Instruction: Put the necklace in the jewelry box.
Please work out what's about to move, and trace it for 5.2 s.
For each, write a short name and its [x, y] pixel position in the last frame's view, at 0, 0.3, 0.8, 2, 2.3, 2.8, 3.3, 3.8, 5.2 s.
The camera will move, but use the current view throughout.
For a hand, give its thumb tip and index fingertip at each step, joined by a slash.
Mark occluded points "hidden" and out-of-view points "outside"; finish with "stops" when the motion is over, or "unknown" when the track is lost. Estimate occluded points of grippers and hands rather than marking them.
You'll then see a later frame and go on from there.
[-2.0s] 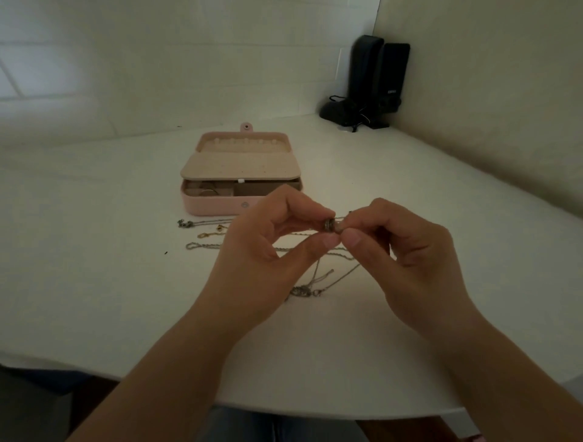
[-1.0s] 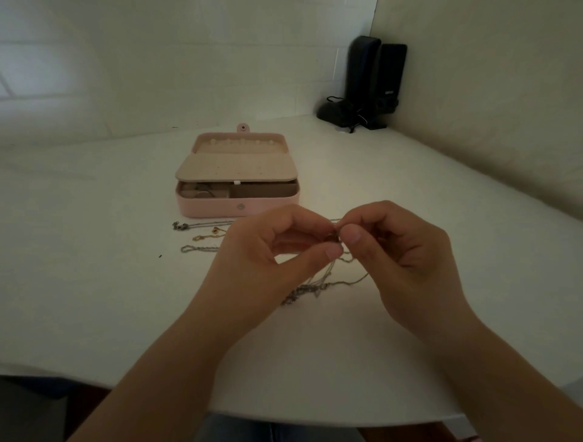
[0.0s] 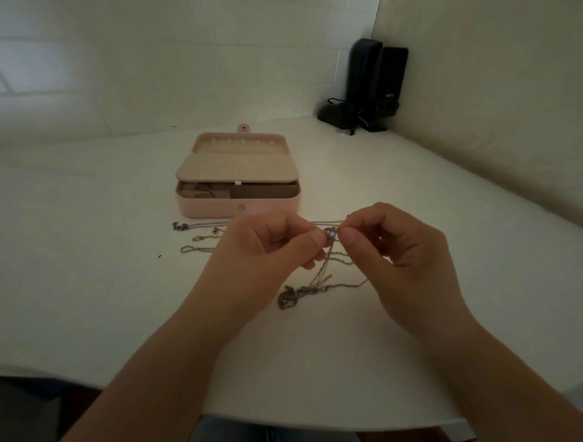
silver necklace with purple gem pendant: [332, 235] [332, 235] [324, 233] [330, 240] [331, 246] [316, 232] [328, 248] [323, 241] [332, 249]
silver chain necklace with ring pendant: [295, 293] [294, 293] [294, 293] [309, 293] [308, 295] [304, 297] [305, 297] [305, 297] [311, 295]
left hand: [323, 236]/[333, 244] [331, 238]/[331, 247] [322, 234]/[322, 245] [325, 238]/[329, 253] [326, 245]/[323, 260] [309, 233]/[315, 247] [325, 247]/[325, 262] [312, 240]/[319, 259] [330, 246]/[327, 257]
right hand: [339, 231]/[338, 235] [342, 228]/[342, 236] [322, 256]/[317, 253] [341, 241]/[337, 241] [352, 231]/[354, 248] [349, 237]/[330, 242] [346, 231]/[346, 251] [343, 229]/[336, 251] [339, 252]/[333, 249]

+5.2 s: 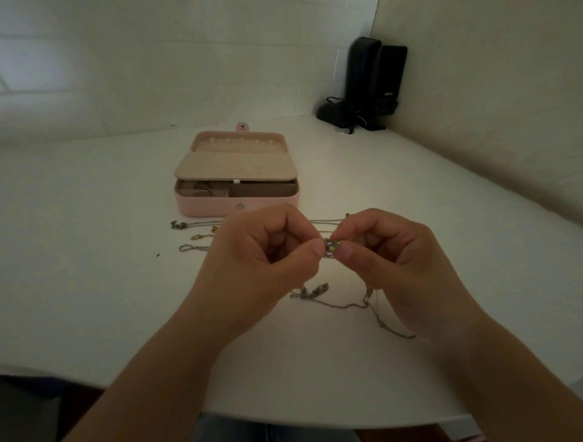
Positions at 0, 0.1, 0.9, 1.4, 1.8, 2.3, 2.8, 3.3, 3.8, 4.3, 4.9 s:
silver necklace with purple gem pendant: [331, 247] [333, 248] [310, 234] [312, 238] [319, 244] [326, 248] [332, 236] [332, 231] [330, 236] [327, 231] [321, 247]
silver chain necklace with ring pendant: [310, 293] [309, 293] [307, 293] [302, 298] [303, 299] [304, 298] [304, 298] [300, 292] stops
left hand: [328, 244]/[326, 255] [327, 244]/[326, 257] [302, 235]/[311, 257] [304, 237]/[316, 255] [310, 242]/[313, 264] [324, 244]/[311, 261] [321, 245]/[342, 239] [321, 234]/[336, 242] [317, 233]/[320, 258] [303, 231]/[314, 248] [336, 245]/[318, 239]
right hand: [338, 250]/[331, 247] [334, 251]/[329, 246] [333, 238]/[331, 239] [325, 245]/[316, 242] [344, 240]/[334, 248] [332, 245]/[318, 242] [338, 232]/[325, 234] [327, 234]/[326, 227] [336, 237]/[322, 227] [326, 242]/[321, 233] [320, 253]/[321, 244]

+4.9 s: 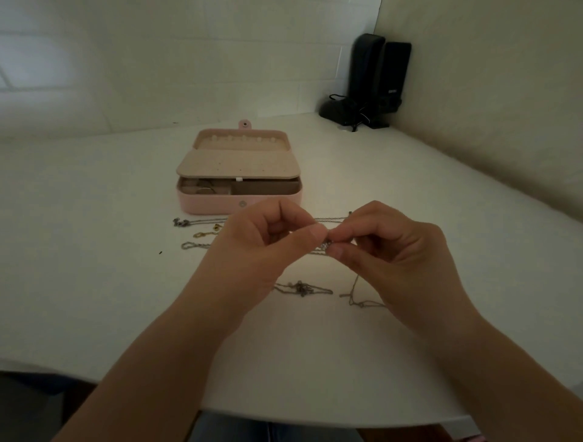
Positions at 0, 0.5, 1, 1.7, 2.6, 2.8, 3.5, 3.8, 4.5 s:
silver necklace with purple gem pendant: [325, 245] [328, 237] [331, 232] [331, 234] [335, 237] [334, 241] [334, 237] [333, 242] [338, 233]
left hand: [340, 243]/[321, 237] [330, 225]/[320, 225] [321, 229]/[311, 234] [327, 228]/[313, 232] [322, 218]/[307, 225] [324, 219]/[307, 225] [323, 227]/[308, 235] [320, 226]/[309, 235] [324, 219]/[307, 228]
right hand: [324, 251]/[325, 242] [326, 248]/[323, 250] [338, 246]/[334, 251] [340, 243]/[331, 251] [349, 245]/[338, 248] [350, 248]/[342, 253] [344, 244]/[336, 250] [343, 250]/[336, 256] [348, 234]/[338, 250]

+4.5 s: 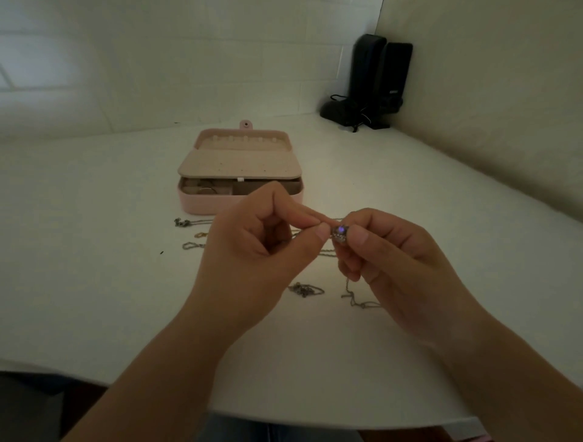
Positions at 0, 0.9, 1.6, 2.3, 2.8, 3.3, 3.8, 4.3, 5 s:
silver necklace with purple gem pendant: [341, 233] [343, 231] [347, 232] [347, 231] [345, 236] [341, 239] [356, 221] [354, 228] [341, 236]
left hand: [326, 219]/[310, 229] [328, 223]/[311, 231] [332, 235]/[312, 244] [332, 230]/[320, 231] [342, 233]/[343, 230] [337, 223]/[339, 231] [338, 221]/[337, 231] [305, 201]/[313, 214] [337, 232]/[342, 237]
right hand: [350, 234]/[341, 251] [346, 241]/[336, 246] [347, 246]/[344, 252] [355, 239]/[348, 242] [353, 244]/[350, 249] [349, 246]/[350, 252] [365, 231]/[356, 234] [372, 235]/[355, 242] [347, 254]/[343, 246]

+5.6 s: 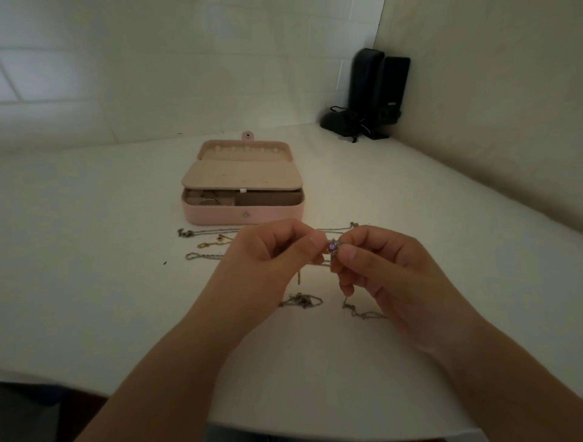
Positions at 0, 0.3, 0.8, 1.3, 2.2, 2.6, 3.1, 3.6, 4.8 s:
silver necklace with purple gem pendant: [333, 248] [329, 265] [346, 295] stops
silver chain necklace with ring pendant: [300, 300] [284, 299] [285, 300] [292, 304] [327, 252] [323, 233] [332, 234] [306, 265] [389, 205]
left hand: [324, 229]/[331, 255] [288, 219]/[315, 215] [295, 244]/[321, 210] [320, 250]/[334, 211] [294, 239]/[312, 239] [268, 213]/[269, 235] [256, 193]/[268, 210] [257, 192]/[278, 189] [215, 184]/[228, 203]
right hand: [334, 258]/[333, 263] [327, 263]/[331, 273] [347, 245]/[347, 268] [344, 246]/[332, 252] [442, 191]/[433, 191] [440, 193]/[434, 189] [433, 199]/[429, 195] [361, 277]/[345, 290] [404, 211]/[376, 204]

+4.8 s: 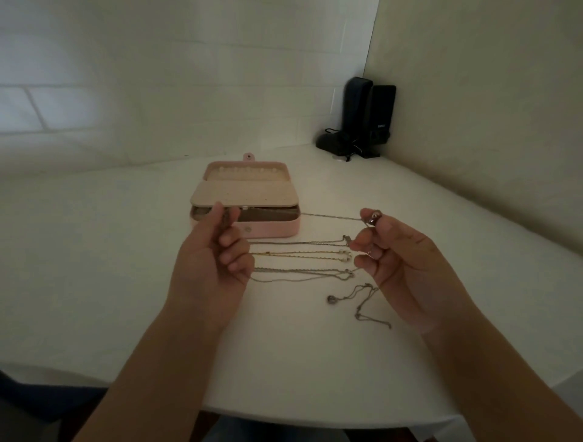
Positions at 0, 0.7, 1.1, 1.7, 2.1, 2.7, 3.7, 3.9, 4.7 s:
silver chain necklace with ring pendant: [369, 220] [337, 242] [297, 202] [271, 152] [238, 125] [224, 145] [208, 148] stops
pink jewelry box: [245, 200] [245, 200] [245, 200] [245, 200] [245, 200] [245, 200] [244, 182] [234, 177] [241, 182]
left hand: [221, 203]/[233, 219] [248, 238]/[254, 233] [292, 238]/[307, 264] [267, 120]/[271, 135] [247, 96]/[253, 105] [213, 156]/[209, 178] [214, 137]/[207, 120] [201, 121]/[199, 119] [202, 134]/[195, 125]
right hand: [381, 224]/[358, 218] [388, 204]/[369, 207] [311, 173]/[297, 179] [296, 175]/[280, 197] [248, 102]/[244, 114] [224, 111]/[224, 121] [211, 118]/[211, 127] [205, 113]/[209, 122] [230, 155]/[231, 158]

